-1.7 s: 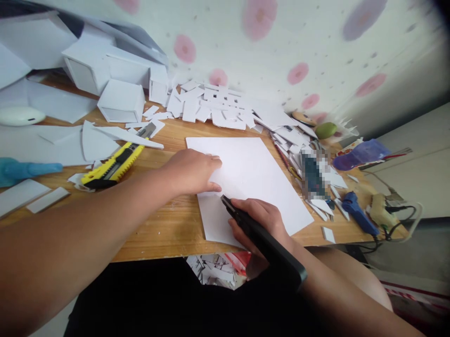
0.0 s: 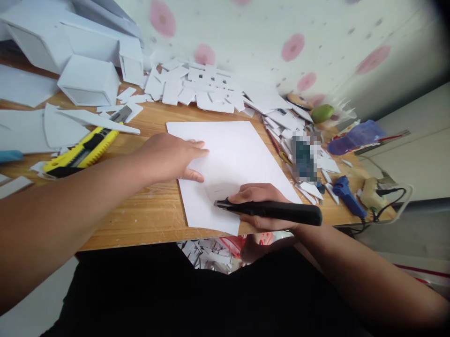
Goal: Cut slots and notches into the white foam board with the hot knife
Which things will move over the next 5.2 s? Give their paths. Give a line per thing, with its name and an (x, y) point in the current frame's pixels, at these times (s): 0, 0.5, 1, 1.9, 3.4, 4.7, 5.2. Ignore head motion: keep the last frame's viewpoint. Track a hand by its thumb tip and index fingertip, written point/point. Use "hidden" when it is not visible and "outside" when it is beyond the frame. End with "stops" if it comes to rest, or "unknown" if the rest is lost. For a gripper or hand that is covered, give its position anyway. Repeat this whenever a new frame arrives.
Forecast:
black utility knife: (271, 210) (274, 197) (317, 172) (429, 173) (254, 178) (251, 174) (249, 175)
right hand: (243, 219)/(227, 206) (247, 214)/(232, 207) (302, 183)/(284, 177) (391, 158)/(358, 159) (219, 199)/(211, 187) (219, 198)/(208, 189) (218, 198)/(207, 191)

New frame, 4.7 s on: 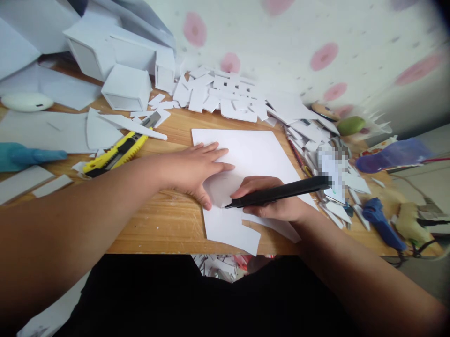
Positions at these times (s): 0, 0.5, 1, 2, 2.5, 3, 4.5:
black utility knife: (280, 192) (278, 193) (279, 194) (282, 187) (279, 193) (279, 194) (301, 231)
left hand: (210, 211)/(230, 167) (210, 211)/(231, 167) (209, 210)/(230, 168) (209, 211)/(231, 167) (209, 211)/(230, 167) (210, 212)/(231, 168) (201, 215)/(231, 169)
right hand: (242, 213)/(232, 203) (242, 213)/(231, 204) (241, 209)/(236, 206) (244, 205)/(240, 199) (240, 211)/(236, 204) (242, 209)/(236, 207) (248, 220)/(253, 202)

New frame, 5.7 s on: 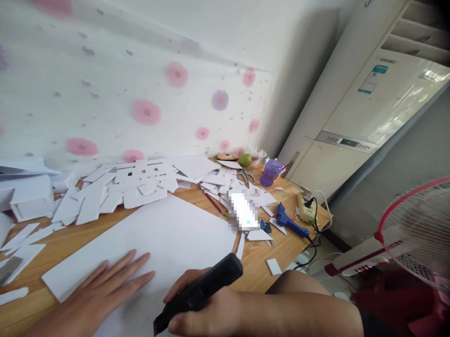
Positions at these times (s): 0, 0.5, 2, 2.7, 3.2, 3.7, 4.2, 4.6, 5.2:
white foam board sheet: (158, 257) (155, 270) stops
black utility knife: (199, 292) (276, 208) (272, 206) (194, 294) (213, 323) (204, 325) (202, 327) outside outside
left hand: outside/(147, 279) (123, 332)/(153, 272) (125, 332)/(153, 273) (130, 333)/(157, 275) outside/(163, 274) outside/(165, 274) outside/(165, 276) outside/(164, 274) outside/(163, 273)
right hand: outside/(163, 306) (254, 227)/(256, 229) (253, 217)/(250, 218) (176, 319)/(163, 290) (160, 336)/(168, 314) outside/(159, 319) outside/(156, 322) outside outside

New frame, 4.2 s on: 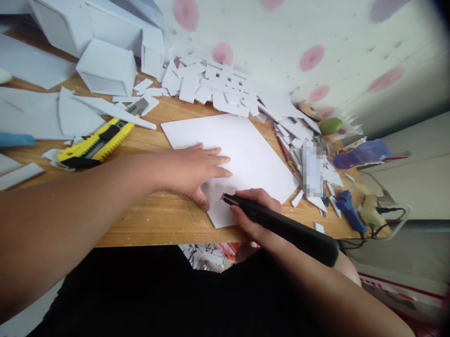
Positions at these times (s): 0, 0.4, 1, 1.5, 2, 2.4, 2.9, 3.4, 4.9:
black utility knife: (280, 224) (275, 238) (281, 233) (323, 197) (283, 197) (284, 199) (284, 205) (287, 203) (295, 183)
left hand: (204, 204)/(230, 176) (204, 205)/(229, 175) (204, 203)/(228, 174) (208, 204)/(228, 173) (207, 203)/(227, 173) (208, 204)/(228, 175) (205, 203)/(226, 175) (204, 201)/(225, 175) (211, 168)/(218, 172)
right hand: (233, 207)/(236, 199) (232, 210)/(232, 203) (236, 212)/(237, 208) (281, 187)/(281, 181) (239, 205)/(238, 200) (239, 205)/(238, 202) (240, 210)/(237, 204) (246, 211)/(244, 206) (255, 183)/(259, 186)

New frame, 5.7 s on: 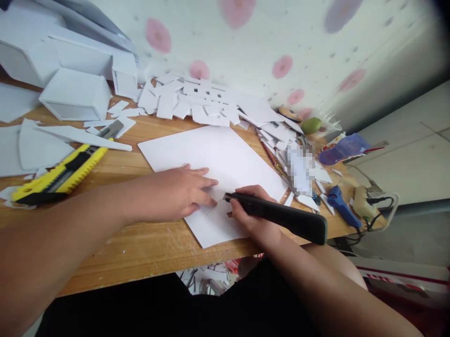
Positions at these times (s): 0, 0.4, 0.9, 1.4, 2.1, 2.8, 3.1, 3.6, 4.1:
white foam board sheet: (219, 175) (219, 175) (219, 175) (219, 175) (219, 175) (216, 195) (211, 189) (256, 127) (244, 141)
black utility knife: (276, 213) (275, 226) (276, 224) (278, 237) (255, 254) (245, 315) (319, 291) (376, 188) (333, 172)
left hand: (193, 203)/(213, 209) (195, 204)/(211, 210) (195, 204)/(210, 208) (192, 207)/(209, 204) (170, 252)/(170, 245) (185, 281)/(194, 255) (192, 296)/(181, 240) unknown
right hand: (230, 202)/(235, 194) (231, 204)/(236, 198) (230, 204)/(236, 198) (236, 214)/(237, 213) (242, 235)/(232, 214) (228, 298)/(227, 260) (293, 275)/(311, 236) (344, 166)/(332, 154) (300, 154)/(305, 152)

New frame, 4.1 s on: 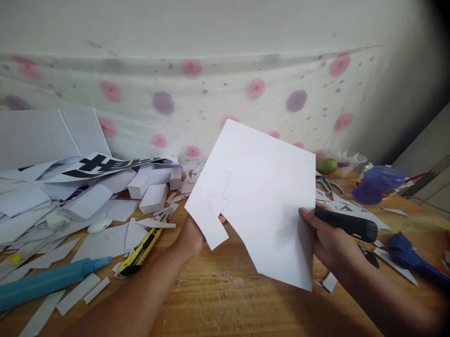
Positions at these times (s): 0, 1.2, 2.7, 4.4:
black utility knife: (343, 222) (336, 220) (333, 213) (334, 217)
left hand: (228, 219)/(222, 207) (209, 217)/(219, 212) (213, 232)/(219, 216) (221, 224)/(220, 210)

